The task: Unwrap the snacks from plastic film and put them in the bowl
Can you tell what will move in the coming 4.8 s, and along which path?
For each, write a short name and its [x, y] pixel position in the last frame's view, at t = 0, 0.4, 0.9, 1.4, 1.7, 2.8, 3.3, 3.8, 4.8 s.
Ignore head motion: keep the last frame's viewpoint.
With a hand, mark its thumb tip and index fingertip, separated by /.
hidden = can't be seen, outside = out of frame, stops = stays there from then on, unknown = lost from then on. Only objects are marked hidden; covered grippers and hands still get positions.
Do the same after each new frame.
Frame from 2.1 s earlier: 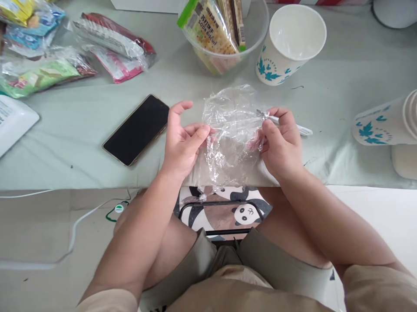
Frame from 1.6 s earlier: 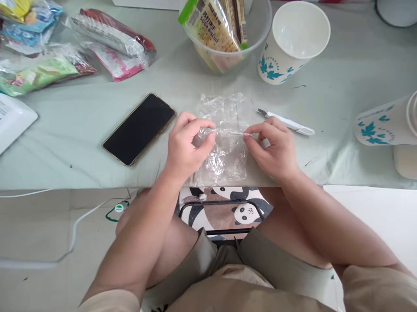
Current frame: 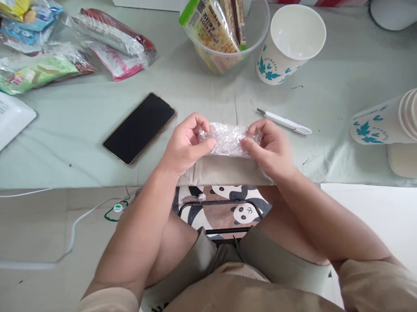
clear plastic film: [227, 140] [233, 145] [230, 141] [234, 141] [241, 136] hidden hidden hidden [290, 43]
bundle of red and white snack bars: [115, 35] [115, 35] [115, 35] [115, 35] [115, 35] [115, 35] [115, 35] [139, 60] [191, 112]
clear plastic film: [111, 35] [111, 35] [111, 35] [111, 35] [111, 35] [111, 35] [111, 35] [135, 59] [184, 110]
left hand: [218, 145]/[204, 136] [226, 140]/[227, 139] [232, 153]/[230, 132] [228, 154]/[230, 131] [230, 146]/[231, 130] [214, 135]/[211, 123] [126, 98]/[142, 112] [133, 97]/[148, 116] [177, 99]/[199, 112]
right hand: [239, 138]/[246, 137] [235, 144]/[236, 144] [233, 139]/[244, 140] [242, 128]/[246, 133] [254, 122]/[257, 126] [277, 54]/[276, 61] [137, 31]/[132, 29] unknown

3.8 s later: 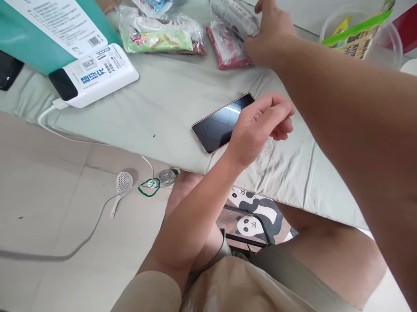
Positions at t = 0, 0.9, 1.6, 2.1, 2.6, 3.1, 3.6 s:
bundle of red and white snack bars: [253, 55] [290, 121] [305, 140] [287, 141] [307, 151] [308, 149] [304, 145]
clear plastic film: [251, 54] [287, 117] [310, 142] [290, 143] [313, 152] [315, 149] [312, 142]
white utility knife: [348, 158] [348, 158] [351, 170] [358, 181] [325, 176] [343, 168] [340, 174]
left hand: [284, 96]/[290, 118] [323, 112]/[310, 126] [323, 163]/[340, 111] [307, 132]/[305, 106] [332, 152]/[339, 138] [317, 173]/[338, 144] [322, 167]/[335, 139]

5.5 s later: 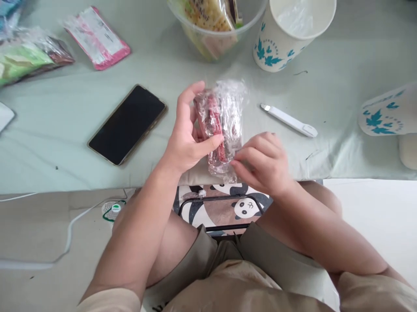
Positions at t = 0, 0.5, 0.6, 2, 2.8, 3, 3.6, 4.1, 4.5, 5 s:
bundle of red and white snack bars: [219, 128] [226, 153] [228, 149] [214, 117] [221, 121] [221, 123] [236, 122] [287, 106] [258, 48] outside
clear plastic film: [223, 128] [230, 157] [233, 151] [217, 109] [227, 103] [227, 103] [212, 120] [208, 127] [196, 121] [186, 122]
left hand: [227, 139]/[203, 88] [233, 155]/[237, 119] [233, 146]/[238, 121] [220, 118]/[198, 97] [238, 140]/[220, 147] [216, 134]/[210, 143] [186, 117]/[194, 129] [138, 104]/[145, 128] [137, 107]/[138, 121] [133, 104]/[132, 118]
right hand: [230, 163]/[235, 162] [263, 114]/[261, 123] [270, 101]/[264, 117] [247, 132]/[249, 138] [235, 142]/[236, 143] [225, 148]/[232, 144] [229, 138]/[244, 92] [300, 125]/[287, 90] unknown

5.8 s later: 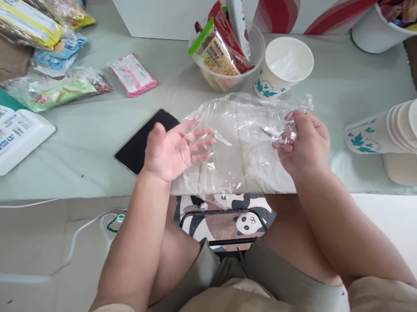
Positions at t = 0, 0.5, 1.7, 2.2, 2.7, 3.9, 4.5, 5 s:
clear plastic film: [238, 143] [232, 116] [229, 128] [227, 141] [227, 161] [237, 135] [231, 158] [234, 150]
left hand: [173, 112]/[200, 124] [161, 111]/[171, 120] [178, 126]/[170, 122] [168, 114]/[162, 117] [199, 158]/[191, 145] [225, 147]/[220, 138] [217, 152]/[216, 143] [219, 149]/[208, 129]
right hand: [289, 106]/[285, 124] [301, 113]/[286, 118] [271, 133]/[272, 124] [276, 125]/[291, 121] [256, 145]/[257, 122] [246, 147]/[238, 144] [238, 151]/[247, 128] [251, 141]/[254, 117]

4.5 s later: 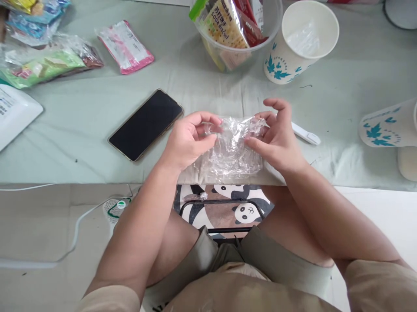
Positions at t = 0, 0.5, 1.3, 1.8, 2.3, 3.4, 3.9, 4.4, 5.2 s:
clear plastic film: [235, 146] [237, 137] [239, 140] [231, 155] [231, 145] [313, 55] [298, 45] hidden hidden
left hand: [219, 139]/[218, 129] [222, 134]/[210, 112] [204, 118]/[209, 130] [220, 151]/[213, 132] [236, 151]/[243, 127] [227, 141]/[228, 123] [225, 137]/[223, 132] [188, 123]/[188, 125] [96, 94]/[112, 109]
right hand: [242, 138]/[253, 113] [258, 127]/[263, 100] [266, 128]/[255, 136] [244, 147]/[242, 132] [236, 156]/[241, 158] [315, 60]/[342, 50] [293, 41]/[306, 49] outside [128, 78]/[130, 44]

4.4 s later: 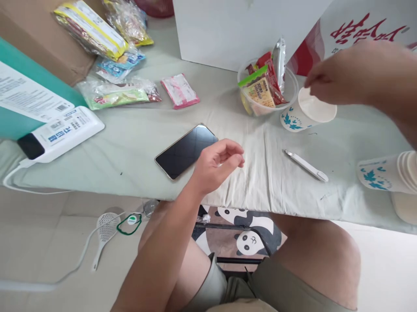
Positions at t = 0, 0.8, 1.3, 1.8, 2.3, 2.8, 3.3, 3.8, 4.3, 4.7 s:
white utility knife: [306, 166] [306, 166] [306, 166] [306, 166] [296, 168] [284, 173] [280, 172] [269, 181] [314, 166] [314, 166]
pink and white snack packet: [180, 90] [188, 93] [259, 158] [263, 155] [258, 151] [260, 153] [260, 151] [243, 135] [265, 171] [264, 176]
left hand: [244, 157]/[242, 157] [183, 130]/[185, 139] [256, 165]/[258, 151] [264, 166]/[254, 156] [268, 173]/[245, 147] [263, 176]/[260, 161] [268, 174]/[254, 160] [253, 158]/[227, 141] [266, 177]/[256, 148] [259, 183]/[265, 155]
right hand: [307, 63]/[311, 84] [188, 114]/[196, 94] [248, 177]/[267, 164] [306, 169]/[304, 153] [290, 166]/[288, 159] [282, 172]/[277, 166] [276, 172]/[278, 175] [266, 184]/[265, 180] [292, 171]/[293, 165] [281, 170]/[279, 172]

